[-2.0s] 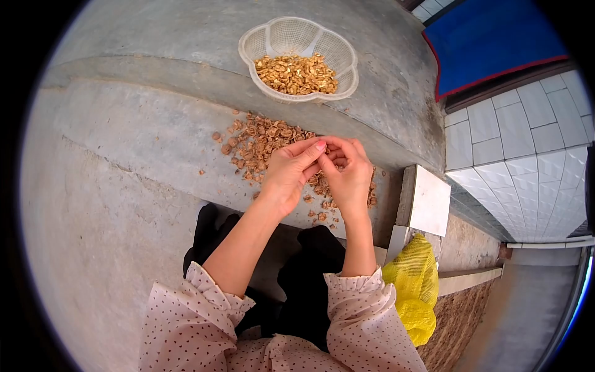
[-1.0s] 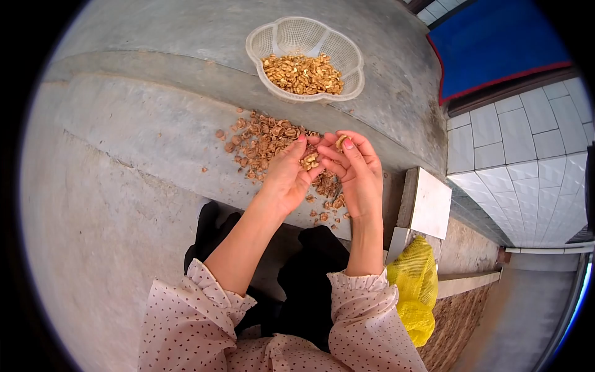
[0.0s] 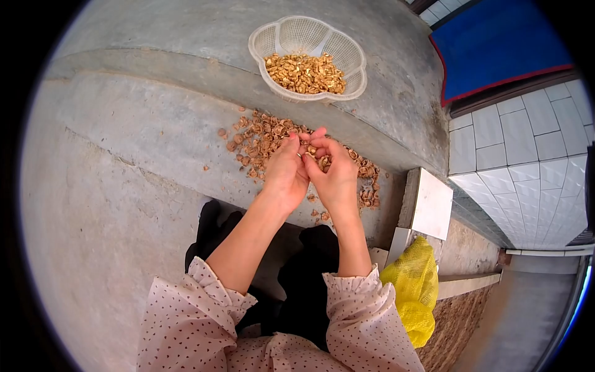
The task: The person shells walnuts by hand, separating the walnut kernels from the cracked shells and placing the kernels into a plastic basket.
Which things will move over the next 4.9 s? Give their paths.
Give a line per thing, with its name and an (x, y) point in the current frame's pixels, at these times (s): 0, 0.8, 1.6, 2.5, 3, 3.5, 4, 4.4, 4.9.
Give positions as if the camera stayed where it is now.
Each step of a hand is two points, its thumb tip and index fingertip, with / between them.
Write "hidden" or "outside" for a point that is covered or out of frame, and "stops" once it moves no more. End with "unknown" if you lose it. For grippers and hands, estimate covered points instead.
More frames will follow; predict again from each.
walnut kernel pieces: (322, 161) (321, 156) (339, 152) (335, 159) (330, 157) (351, 109) hidden hidden hidden
cracked walnut: hidden hidden hidden hidden hidden hidden hidden (271, 178) (316, 129)
left hand: (291, 134)/(307, 137) (287, 133)/(301, 136) (289, 134)/(301, 137) (279, 129)/(294, 131) (280, 128)/(293, 131) (296, 132)/(299, 136) (220, 104)/(224, 102) (228, 108)/(236, 103) (319, 131)/(328, 119)
right hand: (310, 157)/(317, 144) (329, 140)/(315, 136) (360, 137)/(337, 122) (313, 147)/(317, 152) (349, 135)/(325, 125) (376, 95)/(347, 83) (281, 185)/(289, 171) (268, 185)/(276, 172) (331, 132)/(312, 141)

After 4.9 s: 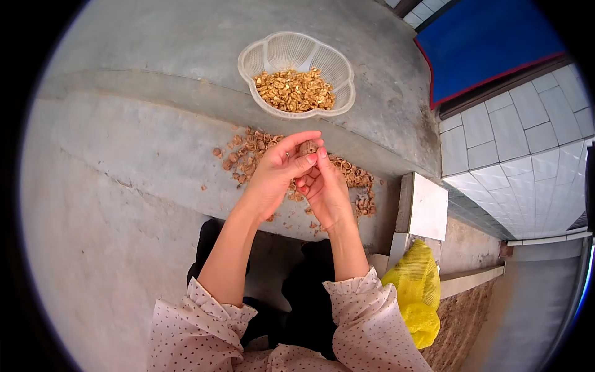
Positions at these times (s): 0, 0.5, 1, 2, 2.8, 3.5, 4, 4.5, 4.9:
cracked walnut: (309, 149) (321, 150) (312, 156) (317, 164) (322, 169) (327, 173) (332, 173) (335, 173) (311, 177)
left hand: (312, 151)/(319, 138) (318, 149)/(327, 141) (301, 147)/(320, 145) (299, 146)/(303, 148) (317, 164)/(319, 153) (322, 170)/(325, 162) (324, 169)/(327, 163) (325, 170)/(332, 167) (313, 159)/(325, 158)
right hand: (323, 150)/(306, 160) (329, 154)/(326, 153) (314, 162)/(319, 162) (313, 177)/(321, 151) (321, 177)/(324, 158) (328, 183)/(327, 161) (329, 182)/(330, 161) (337, 180)/(339, 163) (350, 165)/(358, 143)

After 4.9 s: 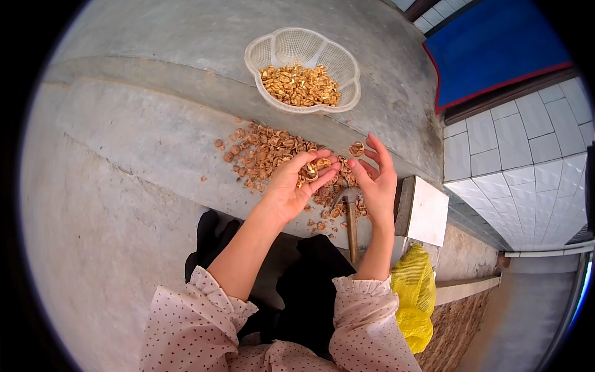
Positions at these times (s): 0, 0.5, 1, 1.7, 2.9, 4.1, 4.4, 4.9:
cracked walnut: (311, 171) (314, 172) (318, 176) (309, 168) (302, 154) (325, 157) (320, 159) (339, 153)
left hand: (315, 154)/(326, 153) (316, 155)/(325, 154) (326, 160)/(332, 155) (301, 142)/(325, 148) (286, 135)/(311, 134) (322, 155)/(334, 151) (316, 156)/(329, 155) (304, 146)/(324, 149)
right hand: (351, 162)/(361, 140) (327, 170)/(335, 159) (329, 170)/(337, 153) (319, 177)/(324, 166) (323, 144)/(323, 140) (325, 169)/(327, 147) (321, 169)/(323, 150) (338, 158)/(336, 145)

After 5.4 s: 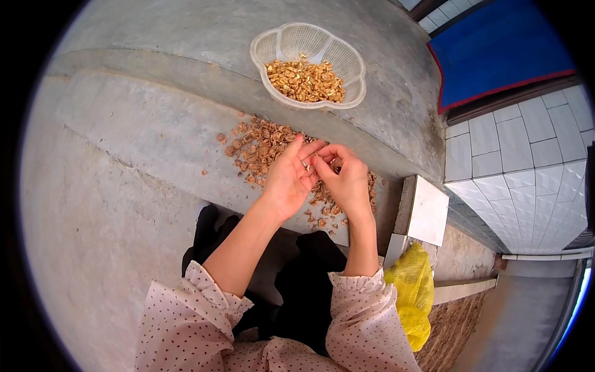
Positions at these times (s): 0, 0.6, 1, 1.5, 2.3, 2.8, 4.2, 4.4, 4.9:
cracked walnut: (336, 164) (324, 166) (328, 160) (342, 142) (321, 140) (298, 155) (309, 148) (313, 155) hidden
left hand: (296, 135)/(322, 143) (292, 133)/(317, 140) (290, 131)/(317, 138) (313, 129)/(316, 124) (317, 134)/(333, 138) (281, 137)/(297, 139) (300, 141)/(312, 142) (306, 144)/(318, 146) (294, 120)/(287, 120)
right hand: (319, 160)/(324, 151) (308, 164)/(312, 156) (311, 161)/(312, 146) (356, 124)/(346, 121) (323, 146)/(327, 146) (302, 157)/(307, 151) (328, 157)/(332, 138) (315, 164)/(319, 148) (367, 101)/(378, 94)

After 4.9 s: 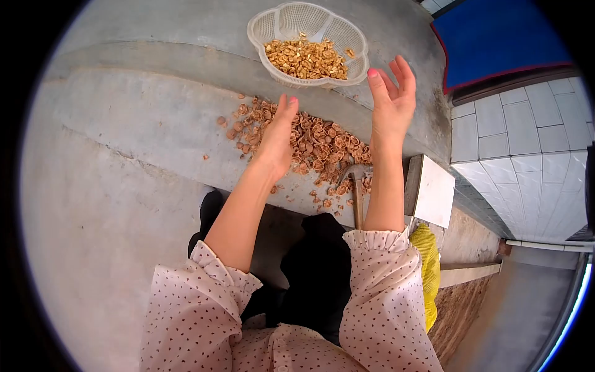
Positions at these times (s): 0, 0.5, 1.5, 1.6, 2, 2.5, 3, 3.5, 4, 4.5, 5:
cracked walnut: hidden hidden (333, 120) (334, 122) (332, 131) (329, 128) (332, 119) (337, 121) (343, 122) (348, 124) (333, 125)
left hand: (294, 97)/(288, 98) (212, 89)/(219, 85) (331, 122)/(340, 109) (335, 124)/(343, 114) (330, 126)/(337, 124) (321, 114)/(335, 118) (294, 94)/(327, 96) (288, 98)/(311, 98) (289, 99)/(309, 100) (337, 112)/(350, 107) (331, 118)/(344, 118)
right hand: (370, 75)/(381, 68) (268, 160)/(268, 145) (340, 121)/(338, 117) (342, 123)/(341, 119) (335, 129)/(335, 130) (339, 126)/(334, 125) (348, 118)/(328, 110) outside outside (358, 120)/(344, 119) (346, 119)/(329, 124)

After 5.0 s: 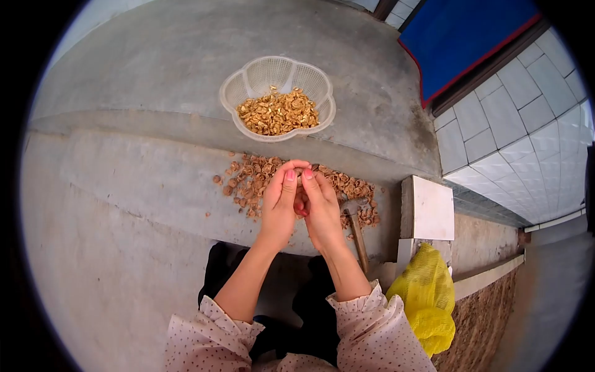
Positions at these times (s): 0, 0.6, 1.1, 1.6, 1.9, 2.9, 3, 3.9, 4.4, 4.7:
cracked walnut: (299, 177) (295, 182) (289, 180) (293, 185) (295, 183) (311, 189) (312, 189) (313, 194) (325, 184) (327, 180)
left hand: (295, 172)/(309, 168) (287, 175)/(301, 170) (272, 172)/(289, 167) (269, 168)/(283, 165) (277, 168)/(286, 164) (295, 180)/(301, 173) (297, 181)/(303, 173) (294, 186)/(303, 185) (287, 178)/(294, 175) (281, 172)/(291, 172)
right hand: (309, 169)/(297, 176) (302, 178)/(295, 183) (292, 179)/(290, 182) (285, 184)/(291, 172) (288, 189)/(291, 170) (303, 195)/(300, 173) (303, 195)/(301, 174) (307, 202)/(303, 185) (311, 182)/(318, 163) (308, 175)/(311, 171)

